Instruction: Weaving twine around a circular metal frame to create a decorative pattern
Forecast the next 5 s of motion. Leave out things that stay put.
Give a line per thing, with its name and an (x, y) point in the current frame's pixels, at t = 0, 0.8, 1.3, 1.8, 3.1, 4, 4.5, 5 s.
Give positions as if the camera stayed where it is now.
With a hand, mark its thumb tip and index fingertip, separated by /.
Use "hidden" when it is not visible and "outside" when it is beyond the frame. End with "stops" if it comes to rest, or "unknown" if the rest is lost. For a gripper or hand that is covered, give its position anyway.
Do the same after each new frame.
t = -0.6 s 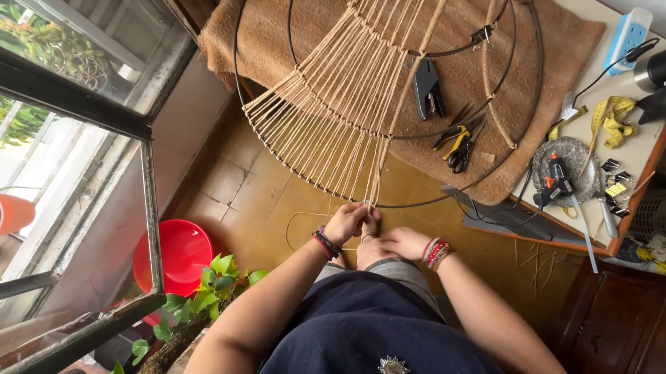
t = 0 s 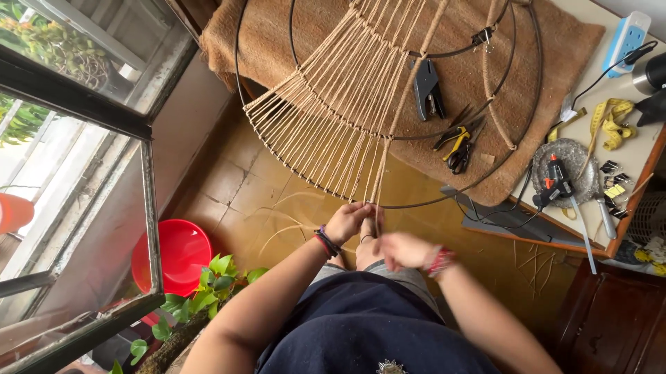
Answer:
loose tan twine strand: (376, 223) (403, 189) (401, 189) (403, 219) (352, 231) (368, 216) (367, 234) (351, 238)
left hand: (369, 208)/(375, 211) (359, 224)/(346, 214) (361, 218)/(349, 215) (355, 228)/(345, 214) (353, 215)/(359, 216) (368, 204)/(366, 195) (346, 241)/(352, 246) (352, 257)/(344, 259)
right hand: (388, 248)/(376, 241) (436, 154)/(427, 150) (434, 146)/(427, 141) (436, 150)/(425, 147) (357, 245)/(351, 236) (366, 221)/(368, 223) (381, 286)/(373, 281) (369, 270)/(364, 247)

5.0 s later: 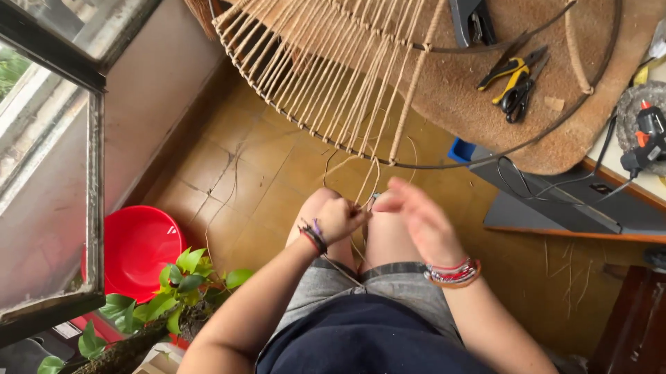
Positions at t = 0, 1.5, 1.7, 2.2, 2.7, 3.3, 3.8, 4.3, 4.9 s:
loose tan twine strand: (365, 192) (367, 224) (372, 181) (392, 172) (363, 209) (365, 218) (364, 202) (386, 217) (365, 181)
left hand: (368, 219)/(356, 224) (375, 218)/(361, 235) (366, 217)/(346, 220) (362, 213)/(346, 217) (372, 213)/(351, 230) (366, 212)/(361, 235) (368, 216)/(351, 235) (366, 210)/(371, 226) (360, 213)/(344, 217)
right hand: (401, 216)/(390, 186) (392, 250)/(391, 261) (405, 209)/(394, 223) (404, 222)/(385, 207) (393, 250)/(384, 255) (395, 247)/(384, 244) (394, 236)/(386, 228) (441, 176)/(429, 190) (406, 201)/(385, 192)

